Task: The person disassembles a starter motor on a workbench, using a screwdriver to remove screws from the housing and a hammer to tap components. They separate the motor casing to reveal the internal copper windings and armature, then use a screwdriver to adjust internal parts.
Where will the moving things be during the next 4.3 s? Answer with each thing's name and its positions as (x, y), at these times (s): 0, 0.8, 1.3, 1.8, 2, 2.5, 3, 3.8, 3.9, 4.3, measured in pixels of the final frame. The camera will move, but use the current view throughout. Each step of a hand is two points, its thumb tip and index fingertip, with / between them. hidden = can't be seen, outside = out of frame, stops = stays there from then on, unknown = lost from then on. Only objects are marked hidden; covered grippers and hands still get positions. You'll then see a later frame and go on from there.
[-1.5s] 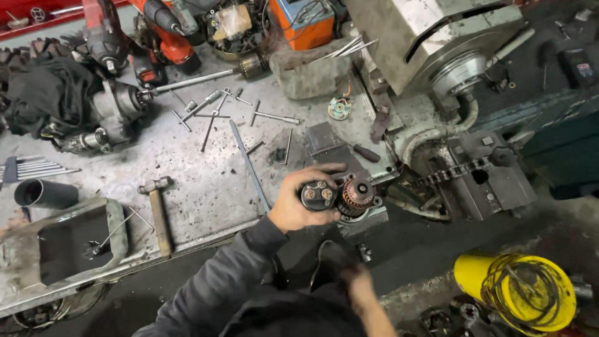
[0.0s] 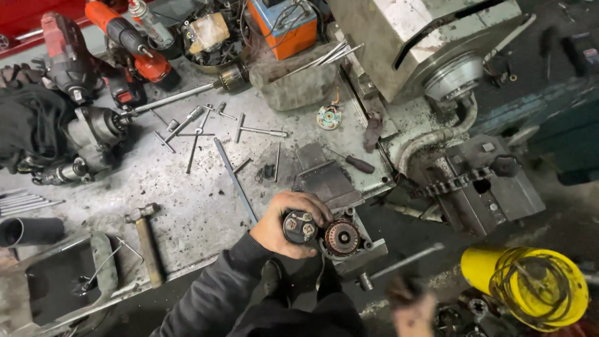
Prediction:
starter motor with exposed copper armature: (323, 233) (328, 229) (329, 240) (330, 233) (331, 238) (339, 233) (342, 231) (341, 238) (339, 238) (335, 236)
metal vise handle: hidden (391, 264) (390, 272) (379, 287) (375, 292) (379, 288) (412, 264) (387, 283) (384, 281) (384, 279)
left hand: (312, 251)/(318, 223) (315, 249)/(324, 223) (315, 259)/(325, 234) (321, 248)/(321, 220) (320, 253)/(325, 226) (330, 248)/(332, 220) (334, 249)/(337, 222) (332, 257)/(334, 230) (331, 257)/(333, 230) (327, 253)/(328, 228)

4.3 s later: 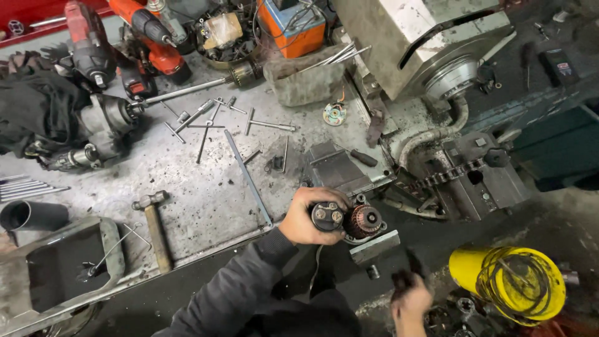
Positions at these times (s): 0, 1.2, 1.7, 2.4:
metal vise handle: (382, 272) (353, 264) (342, 267) (348, 269)
left hand: (340, 234)/(341, 210) (337, 234)/(337, 209) (317, 212)/(309, 167) (281, 214)/(273, 213)
right hand: (399, 276)/(395, 270) (342, 284)/(341, 268) (328, 288)/(317, 278) outside/(213, 332)

